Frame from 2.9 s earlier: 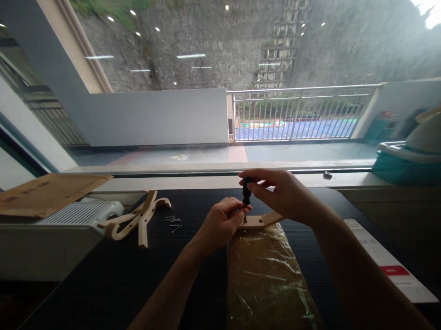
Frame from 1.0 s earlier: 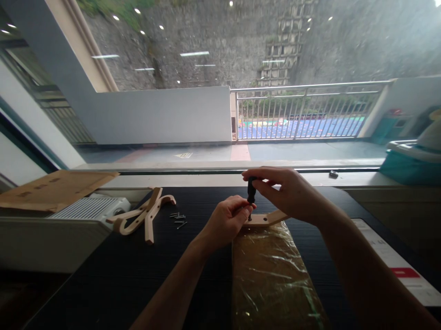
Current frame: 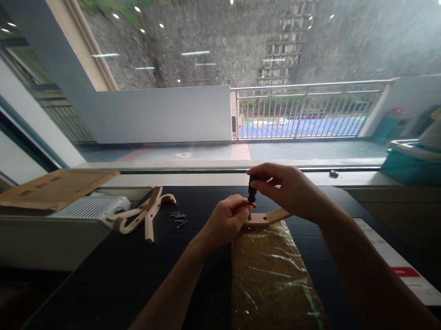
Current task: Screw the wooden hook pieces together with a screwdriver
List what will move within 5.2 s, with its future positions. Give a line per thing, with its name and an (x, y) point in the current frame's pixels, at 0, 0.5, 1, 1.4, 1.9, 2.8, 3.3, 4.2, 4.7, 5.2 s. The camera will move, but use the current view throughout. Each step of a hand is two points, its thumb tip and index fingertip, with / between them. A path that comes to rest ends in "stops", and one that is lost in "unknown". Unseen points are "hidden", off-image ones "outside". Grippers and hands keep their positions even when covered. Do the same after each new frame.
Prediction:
left hand: (252, 208)/(257, 211) (253, 208)/(257, 211) (252, 208)/(257, 210) (254, 209)/(257, 211) (254, 209)/(257, 211) (253, 209)/(257, 211) (255, 209)/(257, 211) (249, 228)/(251, 203) (248, 228)/(250, 202) (257, 211)/(256, 213)

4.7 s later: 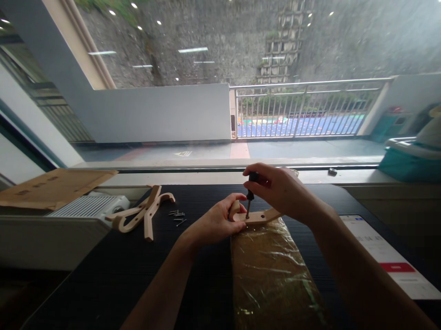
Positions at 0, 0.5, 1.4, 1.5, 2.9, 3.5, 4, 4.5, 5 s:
left hand: (247, 225)/(249, 200) (256, 209)/(255, 210) (255, 208)/(256, 209) (256, 208)/(256, 209) (258, 206)/(255, 213) (258, 204)/(259, 210) stops
right hand: (248, 185)/(245, 179) (248, 186)/(237, 175) (248, 182)/(240, 174) (251, 180)/(239, 173) (252, 181)/(241, 179) (253, 179)/(247, 177) (252, 180)/(251, 177) (252, 181)/(247, 179) (250, 180)/(248, 179)

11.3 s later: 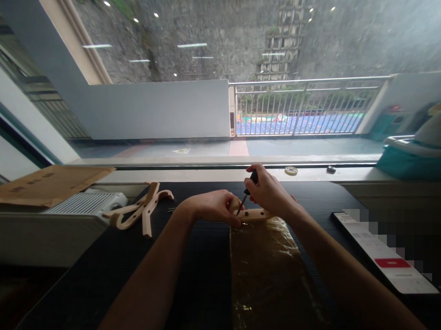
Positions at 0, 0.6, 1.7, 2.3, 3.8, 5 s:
black-handled screwdriver: (249, 188) (246, 198) (250, 204) (269, 176) (262, 190) (260, 190)
tape-wrapped cardboard box: (272, 271) (281, 281) (281, 282) (281, 277) (282, 280) (286, 280)
left hand: (240, 226)/(239, 218) (248, 225)/(242, 211) (245, 227)/(245, 216) (248, 226)/(248, 213) (238, 222)/(239, 221) (234, 229)/(236, 231)
right hand: (246, 179)/(246, 172) (244, 193)/(246, 187) (246, 199)/(246, 195) (261, 170)/(261, 152) (253, 188)/(251, 173) (252, 188)/(250, 173)

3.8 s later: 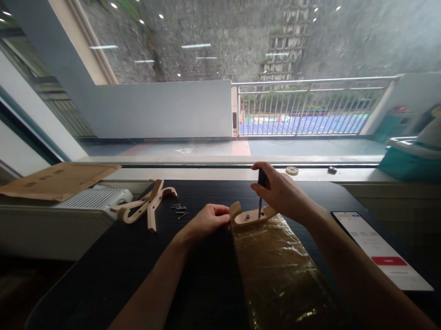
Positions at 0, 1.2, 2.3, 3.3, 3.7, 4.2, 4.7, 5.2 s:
black-handled screwdriver: (262, 187) (260, 187) (262, 189) (256, 192) (255, 191) (249, 185) stops
tape-wrapped cardboard box: (278, 271) (282, 271) (288, 272) (286, 272) (286, 272) (278, 265) stops
left hand: (238, 218)/(239, 217) (235, 224)/(236, 226) (233, 237)/(236, 233) (241, 234)/(241, 227) (244, 229)/(242, 218) (247, 218)/(242, 208) (249, 216)/(241, 207) (238, 209)/(239, 192)
right hand: (253, 185)/(252, 171) (252, 185)/(251, 171) (254, 186)/(253, 172) (250, 184)/(246, 176) (249, 190)/(243, 177) (245, 188)/(243, 166) (248, 189)/(236, 166) (251, 182)/(238, 167)

